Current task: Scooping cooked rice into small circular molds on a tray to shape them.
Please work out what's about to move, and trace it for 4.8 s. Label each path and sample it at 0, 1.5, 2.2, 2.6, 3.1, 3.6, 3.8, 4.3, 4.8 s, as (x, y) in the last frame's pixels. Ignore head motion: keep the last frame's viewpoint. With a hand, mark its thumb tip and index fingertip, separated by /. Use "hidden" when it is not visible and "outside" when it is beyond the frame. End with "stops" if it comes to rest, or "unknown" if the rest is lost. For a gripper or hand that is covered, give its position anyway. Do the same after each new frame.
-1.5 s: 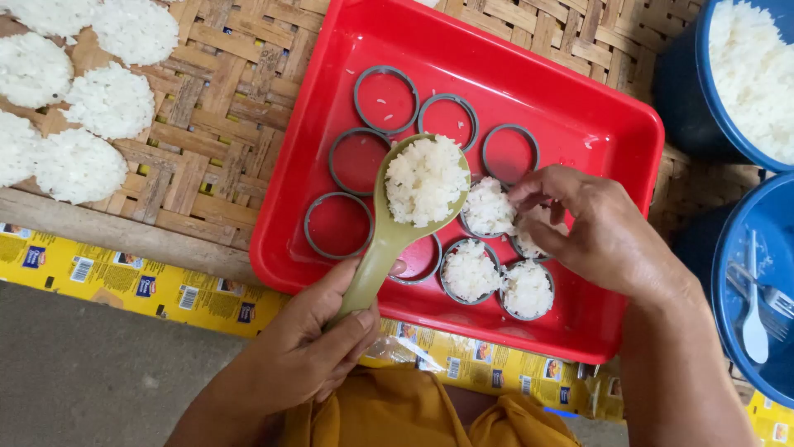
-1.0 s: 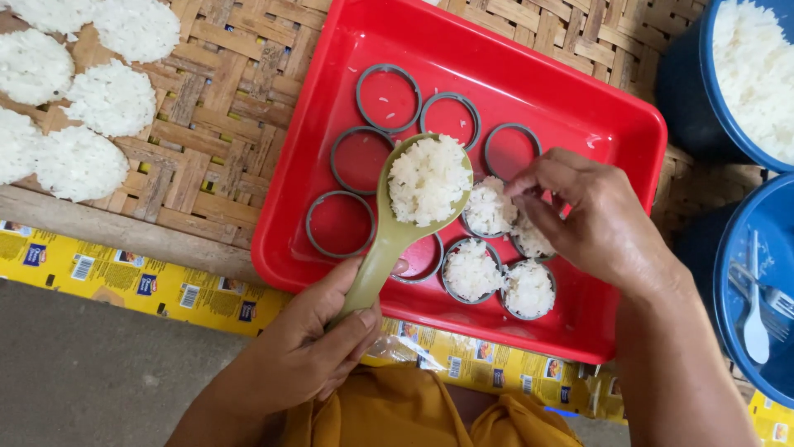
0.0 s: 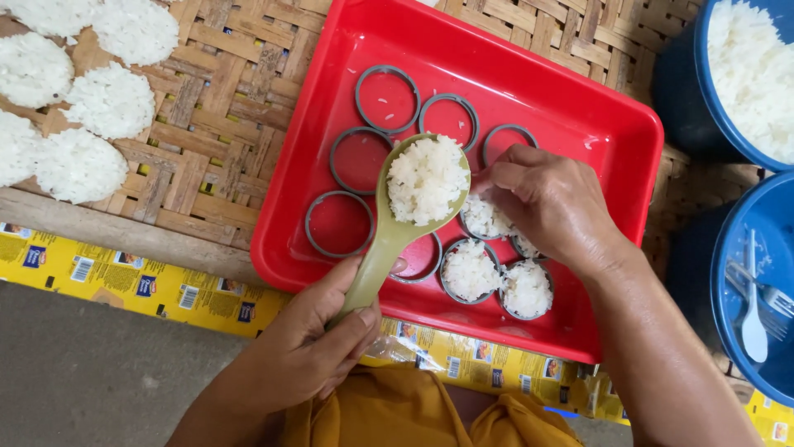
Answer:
green plastic rice spoon: (399, 226) (427, 233) (424, 228) (418, 213) (402, 180) (400, 184) stops
clump of cooked rice: hidden (503, 186) (526, 165) (553, 129) (528, 146) (518, 153) stops
clump of cooked rice: hidden (445, 192) (441, 189) (430, 173) (409, 134) (408, 140) (411, 141) stops
left hand: (374, 320)/(406, 260) (402, 328)/(435, 277) (395, 328)/(428, 270) (395, 312)/(419, 248) (383, 290)/(406, 247) (383, 290)/(399, 274) (384, 291)/(407, 252) (384, 292)/(411, 244) (384, 292)/(410, 259)
right hand: (496, 198)/(483, 193) (478, 202)/(474, 181) (505, 195)/(505, 149) (565, 152)/(547, 108) (554, 159)/(537, 131) (544, 160)/(543, 125) (537, 159)/(540, 134) (557, 150)/(547, 139) (550, 156)/(517, 134)

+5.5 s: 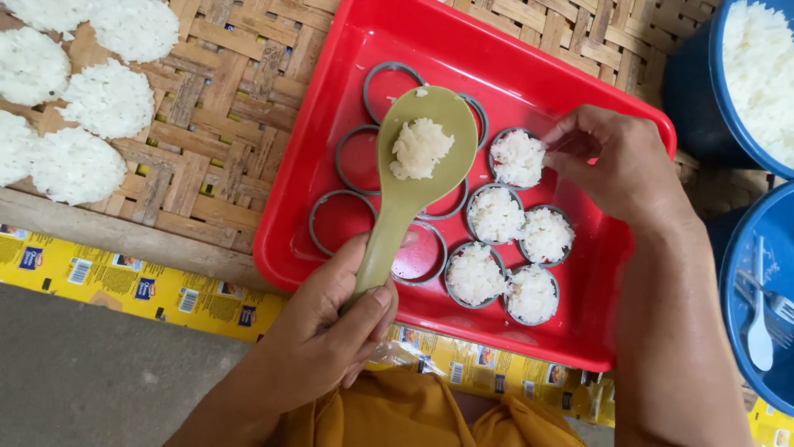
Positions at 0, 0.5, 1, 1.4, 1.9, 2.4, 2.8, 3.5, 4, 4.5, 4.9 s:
green plastic rice spoon: (407, 191) (410, 192) (407, 194) (418, 203) (391, 193) (357, 181) (356, 183) (357, 183) (365, 179) (578, 125) outside
clump of cooked rice: (421, 148) (425, 150) (422, 152) (432, 161) (472, 197) (402, 250) (401, 252) (404, 258) (406, 259) (423, 254) hidden
left hand: (386, 299)/(415, 236) (390, 300)/(415, 237) (388, 302)/(414, 251) (391, 308)/(419, 242) (370, 306)/(397, 250) (344, 293)/(368, 223) (343, 294)/(367, 224) (344, 294)/(367, 227) (353, 294)/(374, 219) (533, 266)/(517, 140) (722, 204)/(785, 136)
right hand: (557, 167)/(553, 144) (535, 149)/(547, 143) (547, 161)/(539, 147) (492, 169)/(497, 135) (475, 223)/(471, 189) (438, 251)/(416, 242) (438, 252)/(427, 249) (433, 259)/(414, 242) (440, 258)/(419, 234) (559, 147)/(535, 147) outside

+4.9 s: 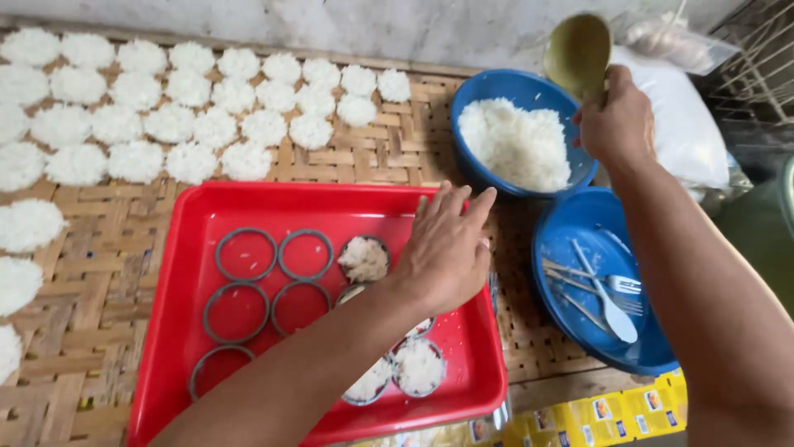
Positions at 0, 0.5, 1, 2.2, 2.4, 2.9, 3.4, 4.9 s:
green plastic rice spoon: (588, 84) (533, 131) (530, 112) (526, 169) (499, 158) (517, 117) (519, 162) (455, 174)
left hand: (480, 244)/(486, 191) (487, 213)/(500, 175) (482, 224)/(500, 175) (474, 213)/(503, 182) (475, 214)/(502, 183) (473, 213)/(500, 178) (468, 210)/(503, 177) (418, 228)/(435, 232)
right hand: (594, 88)/(594, 81) (542, 135)/(535, 128) (541, 113)/(537, 104) (536, 167)/(529, 157) (517, 175)/(504, 164) (517, 123)/(522, 106) (516, 166)/(512, 138) (462, 163)/(493, 115)

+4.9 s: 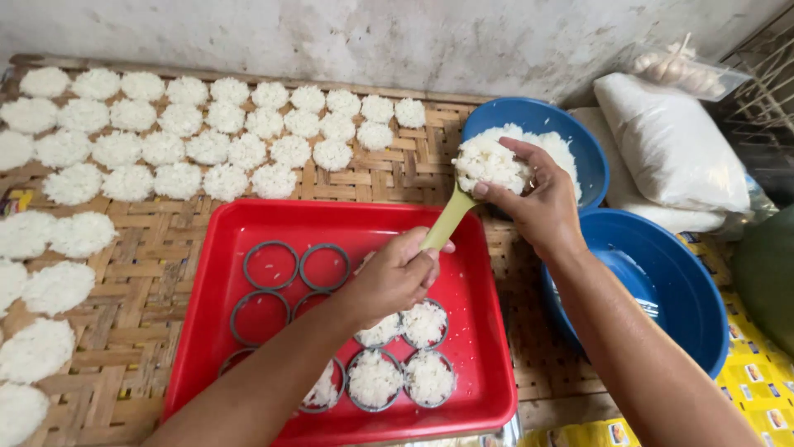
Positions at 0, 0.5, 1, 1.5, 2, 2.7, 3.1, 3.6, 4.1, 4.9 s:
green plastic rice spoon: (464, 199) (342, 308) (294, 358) (291, 365) (292, 369) (284, 374) (288, 373) (269, 368) (248, 363) (251, 365)
clump of cooked rice: hidden hidden (328, 324) (340, 315) (352, 307) (358, 313) (360, 303) (360, 315) (329, 341) (324, 346)
left hand: (429, 250)/(445, 255) (314, 393)/(338, 377) outside/(296, 431) outside/(293, 433) outside/(291, 431) outside/(291, 442) outside/(287, 443) outside/(272, 444) outside/(260, 428) outside/(262, 430)
right hand: (472, 189)/(502, 142) (366, 288)/(365, 246) (316, 356)/(315, 310) (338, 333)/(325, 303) (351, 330)/(338, 293) (366, 334)/(338, 308) (355, 324)/(353, 292) (354, 336)/(343, 301) (364, 337)/(322, 341) (343, 332)/(338, 326)

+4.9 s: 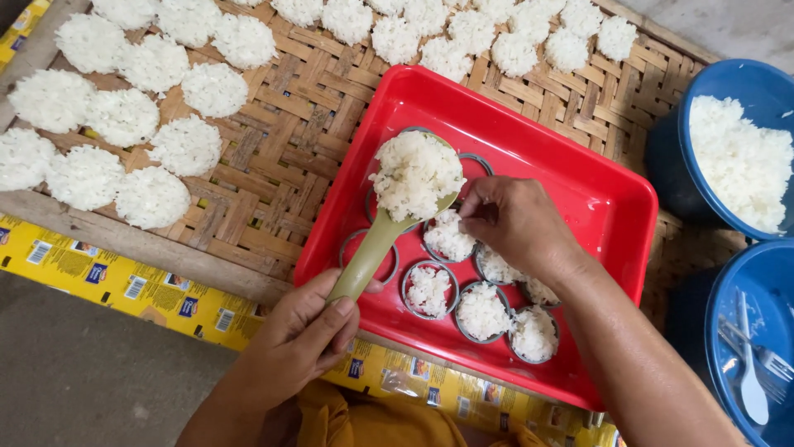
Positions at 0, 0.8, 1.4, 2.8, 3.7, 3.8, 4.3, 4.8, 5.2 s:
green plastic rice spoon: (391, 221) (391, 222) (391, 222) (417, 246) stops
clump of cooked rice: hidden hidden hidden hidden (467, 185) (468, 185) (504, 187) (505, 200) (525, 195)
left hand: (349, 306)/(382, 288) (349, 307)/(383, 288) (349, 305)/(383, 287) (363, 338)/(390, 310) (367, 337)/(395, 307) (365, 336)/(393, 310) (369, 333)/(404, 313) (367, 331)/(392, 328) (367, 333)/(396, 318)
right hand: (471, 230)/(469, 222) (481, 232)/(464, 224) (488, 212)/(469, 207) (454, 233)/(441, 171) (476, 210)/(477, 177) (488, 207)/(461, 171) (488, 213)/(489, 171) (496, 224)/(506, 187) (528, 208)/(517, 171)

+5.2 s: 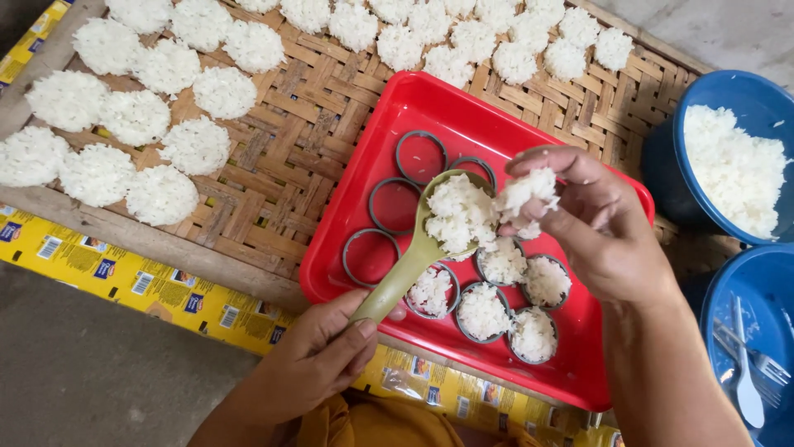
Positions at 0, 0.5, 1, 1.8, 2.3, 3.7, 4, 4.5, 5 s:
green plastic rice spoon: (426, 246) (396, 223) (394, 226) (397, 224) (398, 224) (439, 231) (438, 230) (436, 226) (393, 196)
clump of cooked rice: (527, 196) (471, 265) (437, 283) (435, 284) (433, 283) (442, 283) stops
clump of cooked rice: hidden hidden hidden hidden hidden hidden (507, 186) (525, 167) (500, 165)
left hand: (371, 332)/(400, 317) (346, 316)/(378, 294) (347, 316)/(377, 294) (348, 315)/(377, 297) (353, 313)/(382, 289) (394, 325)/(422, 290) (393, 318)/(421, 298) (387, 313)/(417, 295) (357, 294)/(382, 274)
right hand: (530, 210)/(520, 173) (489, 281)/(476, 241) (461, 290)/(435, 273) (468, 313)/(455, 288) (461, 295)/(433, 277) (485, 220)/(489, 176) (498, 187)/(491, 179) (513, 192)/(509, 152) (507, 191)/(487, 147)

